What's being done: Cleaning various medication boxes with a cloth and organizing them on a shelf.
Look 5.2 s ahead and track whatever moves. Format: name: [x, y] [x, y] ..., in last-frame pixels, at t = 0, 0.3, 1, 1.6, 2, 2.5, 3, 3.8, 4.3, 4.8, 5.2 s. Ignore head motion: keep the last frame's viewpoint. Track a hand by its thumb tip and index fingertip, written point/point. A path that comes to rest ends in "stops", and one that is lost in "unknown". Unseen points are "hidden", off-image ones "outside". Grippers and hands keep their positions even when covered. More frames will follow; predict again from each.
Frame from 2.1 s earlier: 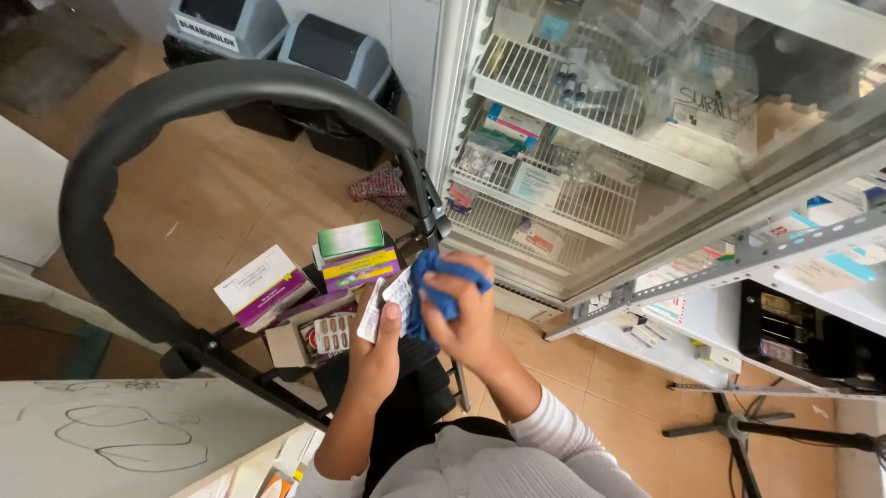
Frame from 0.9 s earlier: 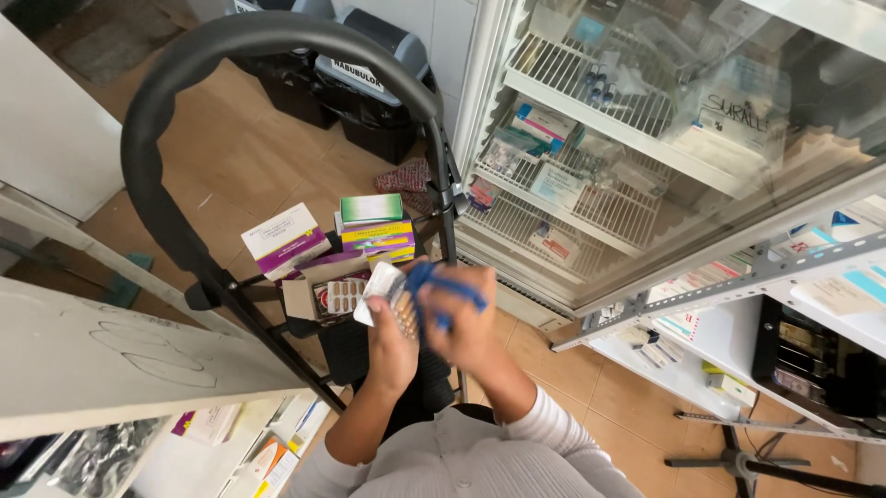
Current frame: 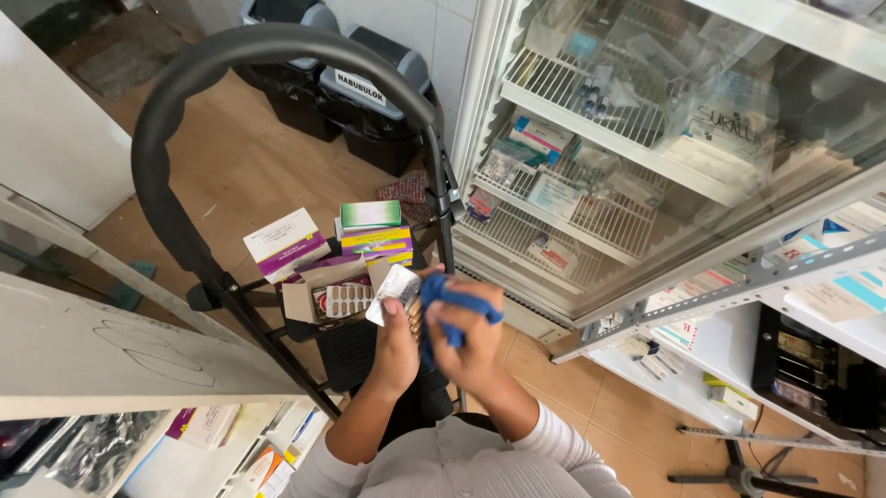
blue cloth: [448, 310] [424, 342] [420, 343] [448, 311] [437, 308] [436, 291] [421, 289] [391, 313] [391, 313] [390, 295] [413, 285]
capsule blister pack: [414, 315] [423, 292] [383, 293] [388, 299] [392, 304] [399, 314] [393, 303] [347, 270] [349, 275] [346, 273] [342, 272]
capsule blister pack: [393, 293] [389, 285] [344, 281] [403, 299] [362, 282] [370, 295] [365, 283] [299, 277] [307, 271] [348, 278] [369, 274]
left hand: [386, 302]/[437, 272] [379, 296]/[443, 271] [334, 289]/[395, 251] [409, 299]/[454, 281] [353, 285]/[414, 260] [368, 296]/[412, 270] [364, 284]/[402, 269] [310, 272]/[320, 251] [323, 264]/[326, 252] [327, 271]/[342, 247] [371, 275]/[404, 230]
right hand: [430, 309]/[441, 309] [402, 357]/[410, 353] [406, 341]/[409, 329] [431, 316]/[436, 312] [424, 303]/[431, 296] [424, 289]/[427, 285] [409, 290]/[409, 283] [379, 309]/[356, 273] [381, 308]/[359, 277] [379, 288]/[374, 259] [400, 288]/[404, 274]

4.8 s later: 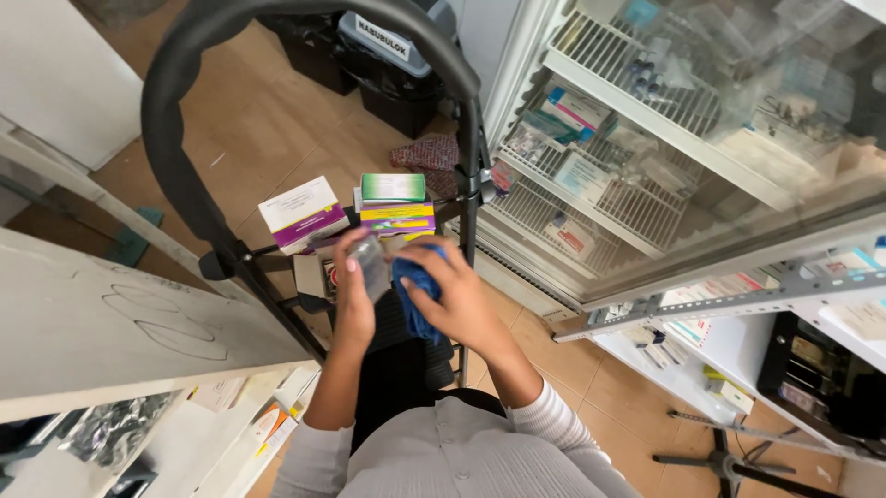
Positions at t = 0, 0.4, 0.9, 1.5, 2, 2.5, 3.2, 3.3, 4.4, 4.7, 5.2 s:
blue cloth: [417, 293] [444, 288] [446, 321] [439, 339] [483, 333] [476, 310] [470, 309] [453, 326] [470, 326] [490, 291] [510, 305]
capsule blister pack: [370, 267] [395, 269] [440, 273] [432, 272] [431, 294] [443, 286] [467, 268] [456, 272] [413, 273] [429, 284] [452, 299]
left hand: [349, 260]/[364, 233] [404, 280]/[438, 225] [407, 283]/[458, 227] [409, 274]/[452, 225] [442, 284]/[447, 264] [441, 317]/[476, 236] [442, 328]/[466, 231] [425, 323]/[452, 221] [399, 274]/[419, 227] [456, 285]/[477, 253] [456, 289]/[445, 255]
right hand: [405, 284]/[402, 254] [429, 288]/[437, 277] [423, 321]/[429, 315] [424, 335]/[430, 328] [473, 331]/[490, 325] [463, 308]/[476, 299] [450, 309]/[462, 307] [434, 324]/[445, 319] [462, 312]/[474, 306] [467, 285]/[477, 282] [520, 292]/[529, 274]

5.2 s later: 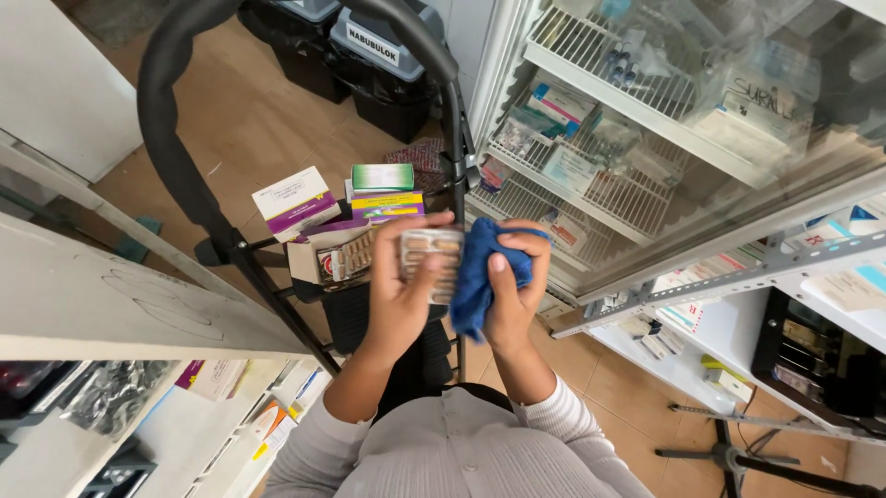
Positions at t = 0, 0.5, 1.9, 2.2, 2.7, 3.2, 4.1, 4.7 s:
blue cloth: [487, 271] [442, 300] [400, 243] [433, 239] [420, 263] [399, 287] [396, 289] [399, 278]
capsule blister pack: [431, 264] [429, 244] [355, 260] [344, 261] [349, 259] [351, 232] hidden hidden
dark purple MX3 box: [338, 256] [338, 256] [338, 256] [338, 256] [338, 256] [338, 256] [337, 238] [334, 238]
left hand: [434, 254]/[423, 223] [401, 260]/[437, 198] [330, 262]/[348, 259] [330, 260]/[319, 253] [334, 253]/[326, 251] [338, 237]/[332, 237] [362, 251]/[361, 249] [370, 251]/[372, 243]
right hand: [496, 258]/[505, 241] [430, 301]/[447, 282] [395, 250]/[383, 235] [430, 228]/[428, 216] [418, 261]/[409, 258] [391, 283]/[373, 235] [391, 286]/[370, 254] [395, 280]/[380, 250]

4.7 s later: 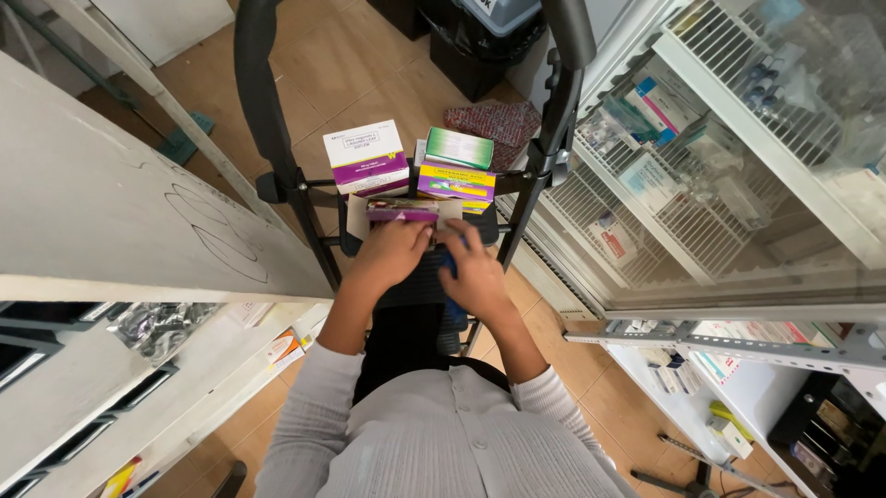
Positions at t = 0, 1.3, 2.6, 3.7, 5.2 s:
blue cloth: [450, 270] [442, 285] [446, 288] [408, 251] [474, 311]
dark purple MX3 box: [403, 220] [402, 244] [399, 249] [412, 274] [471, 316]
left hand: [426, 232]/[428, 223] [389, 238]/[383, 215] [397, 282]/[380, 230] [421, 274]/[397, 232] [449, 278]/[414, 237]
right hand: [445, 271]/[438, 236] [429, 275]/[428, 237] [432, 271]/[434, 242] [403, 257]/[396, 233] [448, 313]/[450, 320]

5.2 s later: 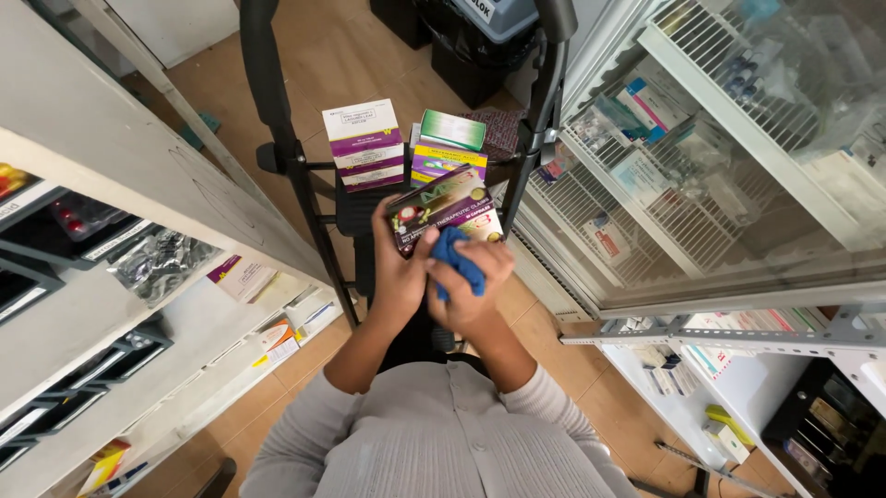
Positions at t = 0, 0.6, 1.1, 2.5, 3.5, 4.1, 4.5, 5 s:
blue cloth: [457, 261] [518, 265] [499, 236] [475, 220] [437, 254] [412, 271] [390, 292] [382, 283]
dark purple MX3 box: [443, 216] [440, 261] [478, 296] [393, 197] [370, 190] [395, 188] stops
white box with purple stripe: [242, 277] [242, 277] [242, 277] [242, 277] [242, 277] [242, 277] [242, 277] [276, 270]
left hand: [434, 231]/[403, 197] [413, 257]/[414, 213] [416, 265]/[475, 222] [397, 225]/[355, 170] [370, 220]/[326, 181] [409, 292]/[400, 262] [387, 311]/[361, 282] [296, 289]/[244, 271]
right hand: [433, 266]/[433, 266] [517, 247]/[532, 232] [478, 271]/[511, 240] [491, 202]/[488, 185] [400, 239]/[404, 193] [408, 257]/[423, 224] [392, 285]/[392, 259] [386, 273]/[392, 251]

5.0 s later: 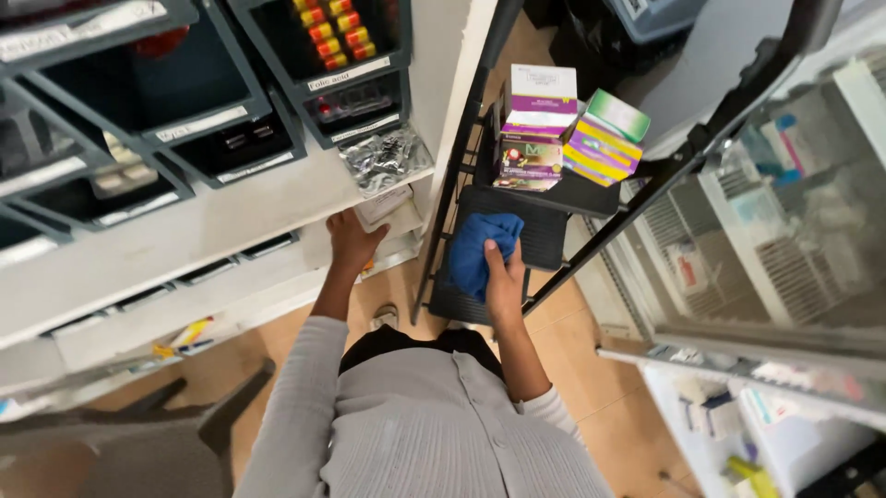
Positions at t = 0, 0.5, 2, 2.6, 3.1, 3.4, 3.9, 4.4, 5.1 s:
blue cloth: [482, 249] [451, 261] [605, 233] [607, 226] [611, 218] [606, 215] [586, 202] [585, 201] [672, 247]
white box with purple stripe: [383, 206] [381, 202] [620, 190] [618, 192] [617, 196] [614, 194] [626, 202] [616, 193] [625, 195]
left hand: [388, 229]/[348, 198] [384, 226]/[352, 187] [571, 235]/[578, 178] [569, 236]/[574, 179] [572, 244]/[573, 181] [568, 242]/[573, 178] [561, 221]/[577, 186] [557, 237]/[573, 183] [577, 236]/[588, 181]
right hand: [492, 241]/[498, 223] [461, 250]/[464, 237] [605, 228]/[625, 224] [605, 224]/[635, 216] [604, 218]/[635, 210] [600, 215]/[630, 209] [573, 220]/[599, 196] [577, 221]/[605, 198] [674, 240]/[690, 247]

